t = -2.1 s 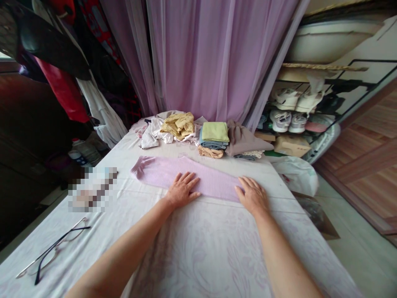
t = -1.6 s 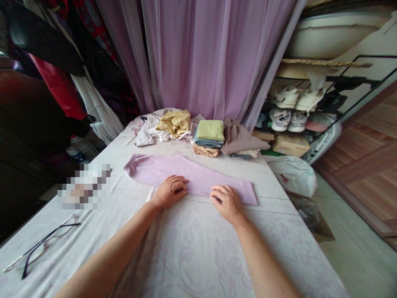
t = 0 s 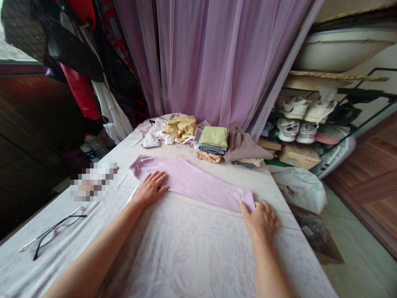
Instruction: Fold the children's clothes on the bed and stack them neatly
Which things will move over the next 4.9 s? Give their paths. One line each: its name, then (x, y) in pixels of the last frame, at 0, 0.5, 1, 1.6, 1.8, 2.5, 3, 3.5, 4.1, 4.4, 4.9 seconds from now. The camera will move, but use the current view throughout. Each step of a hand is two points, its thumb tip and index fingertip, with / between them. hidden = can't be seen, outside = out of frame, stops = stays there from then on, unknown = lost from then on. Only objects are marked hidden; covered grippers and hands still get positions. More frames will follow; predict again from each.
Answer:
lilac children's pants: (190, 180) (186, 178) (166, 171) (169, 174) stops
left hand: (168, 186)/(167, 175) (168, 187)/(170, 178) (165, 185)/(170, 179) (166, 186)/(170, 179) (166, 186)/(170, 179) (168, 187)/(172, 177) (178, 199)/(183, 187) (177, 199)/(183, 193) unknown
right hand: (243, 202)/(252, 201) (242, 197)/(261, 195) (191, 175)/(203, 166) (181, 181)/(184, 172) (179, 184)/(179, 179) (175, 184)/(176, 180) (196, 187)/(197, 180) (204, 199)/(204, 189) (198, 194)/(204, 188) (211, 200)/(209, 190) (215, 192)/(213, 181)

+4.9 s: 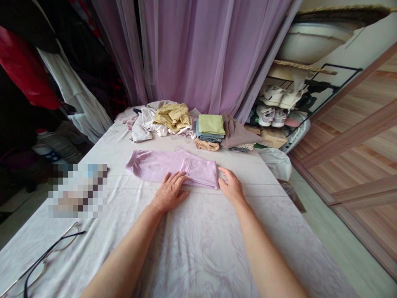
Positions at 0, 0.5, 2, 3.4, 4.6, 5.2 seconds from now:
lilac children's pants: (174, 166) (175, 165) (167, 165) (167, 166) (184, 174) (185, 175)
left hand: (185, 192)/(189, 179) (185, 193)/(190, 178) (189, 157)/(192, 161) unknown
right hand: (221, 179)/(217, 169) (206, 163)/(206, 163) (189, 170)/(191, 167) (183, 171)/(186, 162) (199, 169)/(198, 164) (194, 175)/(195, 173)

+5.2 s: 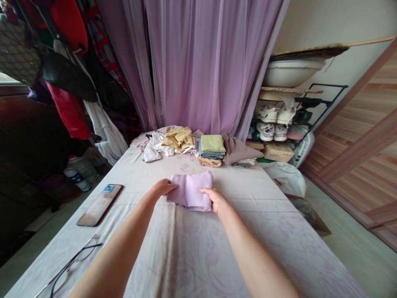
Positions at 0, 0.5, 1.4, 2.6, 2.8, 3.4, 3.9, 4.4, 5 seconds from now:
lilac children's pants: (190, 190) (235, 173) (243, 145) (243, 148) stops
left hand: (177, 186)/(175, 188) (170, 181)/(169, 177) (170, 182)/(169, 178) stops
right hand: (198, 190)/(199, 188) (238, 174)/(241, 170) (243, 146)/(244, 145) (244, 159)/(241, 162) (233, 169)/(234, 171) (227, 178)/(226, 176) (233, 175)/(232, 174) (235, 176)/(233, 174) (226, 173)/(226, 173)

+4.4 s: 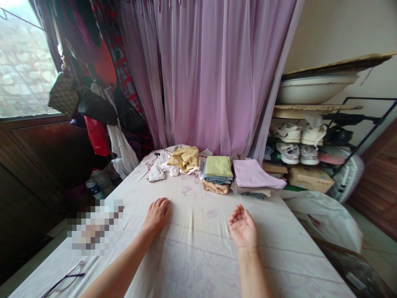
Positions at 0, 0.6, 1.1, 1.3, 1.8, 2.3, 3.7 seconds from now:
yellow strappy top: (184, 158) (184, 158) (184, 158) (184, 158) (185, 155) (180, 168) (190, 197)
left hand: (168, 208)/(169, 202) (170, 209)/(170, 199) (180, 188)/(179, 179) (187, 175)/(187, 167) (187, 168)/(187, 164) (181, 185)/(184, 190) (171, 206)/(174, 188)
right hand: (242, 209)/(240, 207) (231, 204)/(232, 204) (230, 202)/(229, 199) (230, 201)/(229, 199) (230, 200)/(229, 199) (230, 201)/(229, 199) (217, 204)/(212, 196)

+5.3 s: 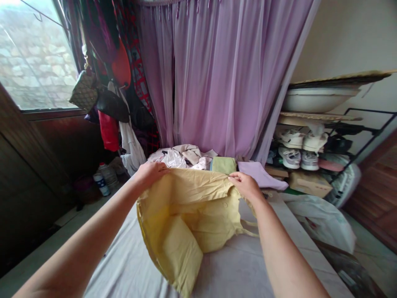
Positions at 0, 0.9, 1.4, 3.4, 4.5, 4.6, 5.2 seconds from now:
yellow strappy top: (189, 215) (192, 225) (194, 233) (194, 218) (194, 226) (193, 225) (186, 223)
left hand: (167, 171)/(164, 172) (159, 194)/(161, 183) (164, 199)/(159, 190) (166, 172)/(163, 165) (162, 198)/(163, 191) (161, 196)/(162, 190) (154, 191)/(155, 190)
right hand: (229, 179)/(229, 178) (245, 218)/(247, 222) (239, 211)/(233, 196) (227, 173)/(226, 169) (251, 236)/(254, 233) (256, 226)/(258, 223) (237, 204)/(239, 206)

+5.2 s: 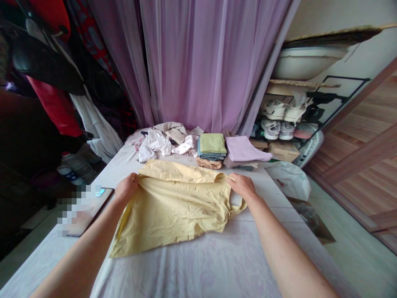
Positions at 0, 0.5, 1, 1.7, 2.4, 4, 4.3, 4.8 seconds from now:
yellow strappy top: (177, 204) (173, 200) (173, 201) (175, 202) (175, 196) (171, 193) (180, 196) (186, 201)
left hand: (136, 178)/(137, 177) (135, 172)/(135, 172) (134, 178)/(131, 176) (143, 172)/(147, 165) (143, 163)/(141, 166) (131, 187)/(126, 193) (137, 191)/(133, 194) (140, 181)/(139, 179)
right hand: (225, 178)/(227, 180) (233, 176)/(231, 175) (235, 189)/(234, 184) (212, 170)/(210, 174) (228, 176)/(225, 175) (220, 203)/(222, 208) (234, 198)/(236, 203) (227, 175)/(226, 166)

